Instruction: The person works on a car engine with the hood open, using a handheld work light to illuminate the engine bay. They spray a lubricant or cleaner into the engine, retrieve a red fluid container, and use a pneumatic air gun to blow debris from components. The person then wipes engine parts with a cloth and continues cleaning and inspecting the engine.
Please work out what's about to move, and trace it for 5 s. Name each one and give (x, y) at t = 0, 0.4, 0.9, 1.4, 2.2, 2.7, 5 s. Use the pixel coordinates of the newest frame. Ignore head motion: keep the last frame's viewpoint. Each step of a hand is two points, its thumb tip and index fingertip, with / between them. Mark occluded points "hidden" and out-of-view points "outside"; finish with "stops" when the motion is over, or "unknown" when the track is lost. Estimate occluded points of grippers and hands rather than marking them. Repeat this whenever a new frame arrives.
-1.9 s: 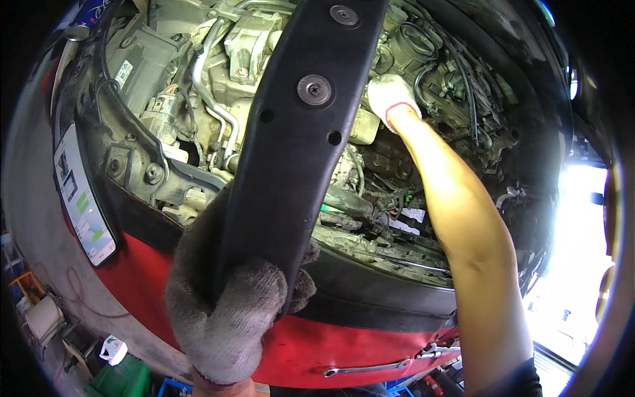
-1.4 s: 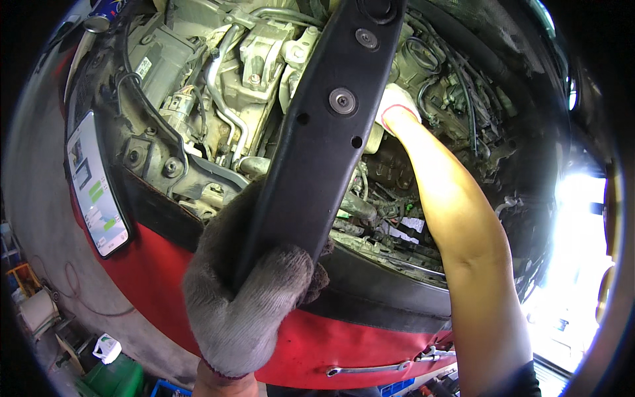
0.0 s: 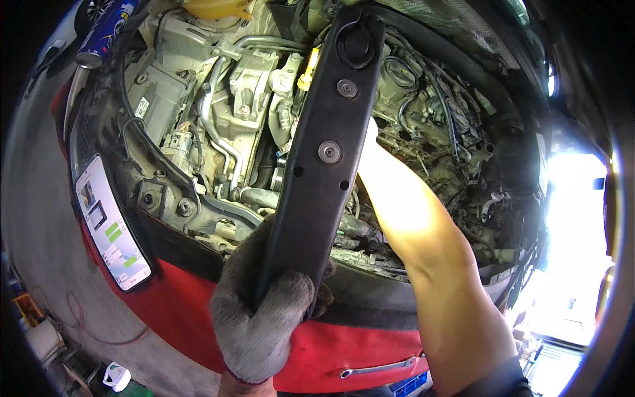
black handheld work light: (325, 167) (308, 162) (308, 166) (291, 162) (238, 164) (239, 168) (309, 174)
left hand: (303, 273)/(277, 222) (288, 272)/(266, 223) (284, 276)/(255, 225) (262, 280)/(255, 229) (209, 290)/(204, 254) (212, 299)/(205, 261) (298, 274)/(257, 230)
right hand: (334, 123)/(338, 124) (338, 117)/(343, 124) (353, 131)/(352, 129) (342, 127)/(347, 130) (334, 107)/(332, 114) (339, 126)/(339, 127) (360, 140)/(362, 140)

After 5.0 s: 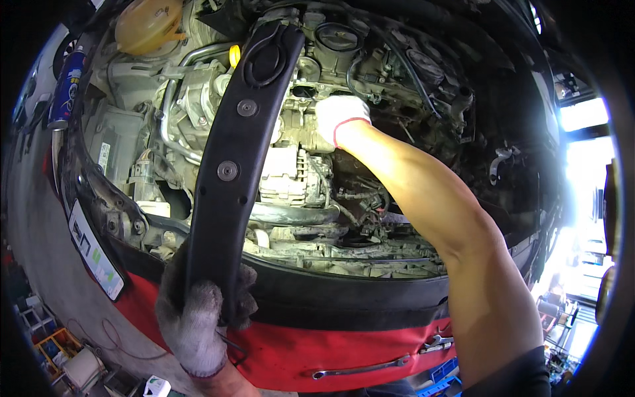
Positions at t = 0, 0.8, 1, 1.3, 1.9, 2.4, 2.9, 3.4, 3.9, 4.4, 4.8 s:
black handheld work light: (230, 177) (125, 211) (141, 224) (150, 210) (153, 263) (153, 263) (153, 263) (153, 263) (143, 231) (213, 191) (241, 143)
thin bent metal pick: hidden (483, 218) (490, 288) (447, 316) (450, 348) (475, 352) (491, 290) (503, 253) (506, 262) stops
left hand: (204, 278)/(196, 238) (133, 300)/(148, 278) (125, 289)/(140, 272) (149, 275)/(139, 264) (486, 352)/(456, 321) (492, 329)/(477, 335) (462, 317)/(495, 298) (421, 341)/(409, 347) (178, 288)/(126, 249) (220, 289)/(189, 251) (262, 235)/(238, 205)
right hand: (327, 121)/(331, 121) (494, 272)/(481, 264) (484, 331)/(475, 325) (441, 357)/(433, 345) (450, 383)/(442, 366) (469, 372)/(469, 363) (496, 296)/(490, 287) (494, 272)/(496, 258) (490, 299)/(489, 290) (452, 291)/(454, 281) (431, 267)/(433, 263)

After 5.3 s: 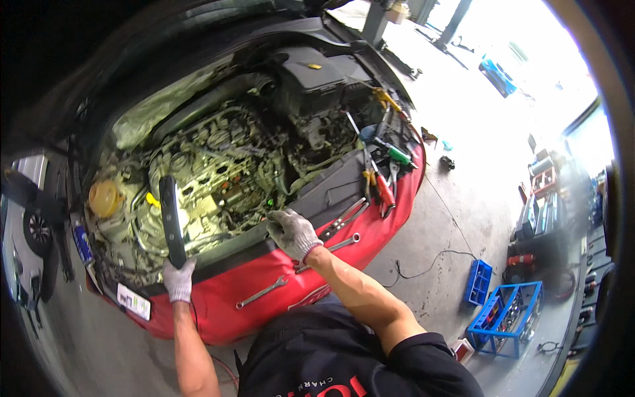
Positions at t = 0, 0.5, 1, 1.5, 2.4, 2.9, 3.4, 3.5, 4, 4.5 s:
black handheld work light: (172, 223) (195, 234) (178, 244) (188, 269) (165, 250) (167, 248) (162, 251) stops
blue aerosol spray can: (82, 241) (82, 241) (82, 241) (85, 243) (141, 159) (233, 168) (227, 194) (222, 196) hidden hidden
left hand: (191, 258)/(180, 259) (209, 270)/(194, 273) (202, 273)/(193, 279) (200, 275)/(202, 271) (197, 278)/(195, 279) (197, 275)/(188, 281) stops
right hand: (272, 224)/(273, 216) (342, 210)/(347, 213) (214, 248)/(207, 239) (77, 249)/(88, 232) (123, 131)/(119, 145) (221, 157)/(212, 148) (212, 202)/(191, 181) (210, 205)/(189, 190) (205, 201)/(186, 198) (204, 203)/(186, 197)

